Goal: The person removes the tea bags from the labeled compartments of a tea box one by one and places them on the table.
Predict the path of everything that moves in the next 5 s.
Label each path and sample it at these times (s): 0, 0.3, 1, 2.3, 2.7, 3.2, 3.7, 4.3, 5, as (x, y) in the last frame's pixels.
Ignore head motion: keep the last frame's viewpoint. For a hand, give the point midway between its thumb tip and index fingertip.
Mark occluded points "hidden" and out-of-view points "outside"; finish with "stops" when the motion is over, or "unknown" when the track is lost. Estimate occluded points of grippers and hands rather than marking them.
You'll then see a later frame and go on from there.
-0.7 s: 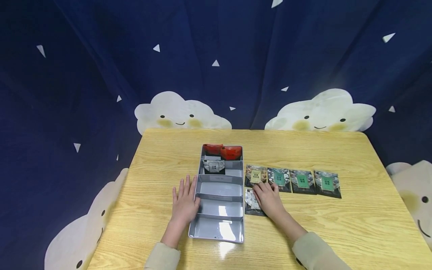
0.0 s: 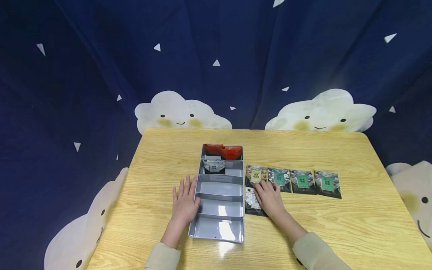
silver tea bag: (214, 167) (214, 167) (214, 167) (214, 167) (213, 165) (213, 165) (215, 162) (227, 157) (264, 167)
right hand: (255, 188) (256, 181) (232, 165) (213, 160) (214, 160) (215, 160) (217, 158) (231, 150) (270, 160)

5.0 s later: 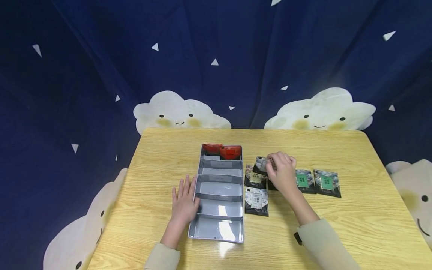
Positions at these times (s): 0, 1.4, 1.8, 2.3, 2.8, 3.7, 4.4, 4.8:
silver tea bag: (263, 167) (281, 204) stops
right hand: (269, 160) (281, 194) (281, 193) (282, 192) (274, 173) (236, 148) (231, 149) (231, 151)

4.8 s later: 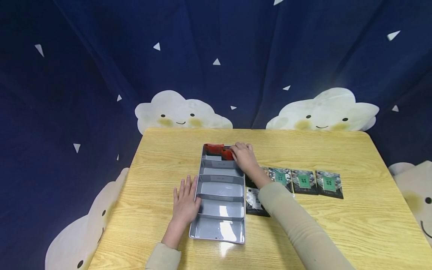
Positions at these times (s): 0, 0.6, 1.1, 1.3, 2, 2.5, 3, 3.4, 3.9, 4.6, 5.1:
red tea bag: (230, 154) (231, 153) (235, 150) (241, 154) (282, 171) (309, 189) (314, 208) (312, 209) stops
right hand: (232, 151) (233, 150) (240, 147) (248, 150) (291, 167) (318, 183) (316, 198) (312, 200) (310, 199) (311, 198) (311, 190)

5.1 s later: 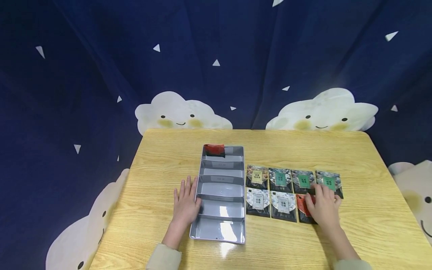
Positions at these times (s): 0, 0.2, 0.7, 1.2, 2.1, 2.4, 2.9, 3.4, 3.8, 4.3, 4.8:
red tea bag: (215, 150) (215, 150) (215, 150) (215, 150) (215, 150) (214, 151) (215, 151) (216, 153) (217, 151) (229, 151) (257, 161)
right hand: (311, 190) (300, 181) (261, 162) (230, 150) (217, 146) (217, 147) (217, 149) (218, 150) (221, 148) (235, 147) (263, 157)

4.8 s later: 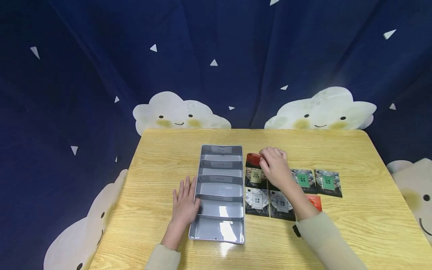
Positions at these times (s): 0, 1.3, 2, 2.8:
red tea bag: (255, 161) (335, 201) (338, 214) (336, 211)
right hand: (262, 157) (342, 192) (340, 202) (339, 202)

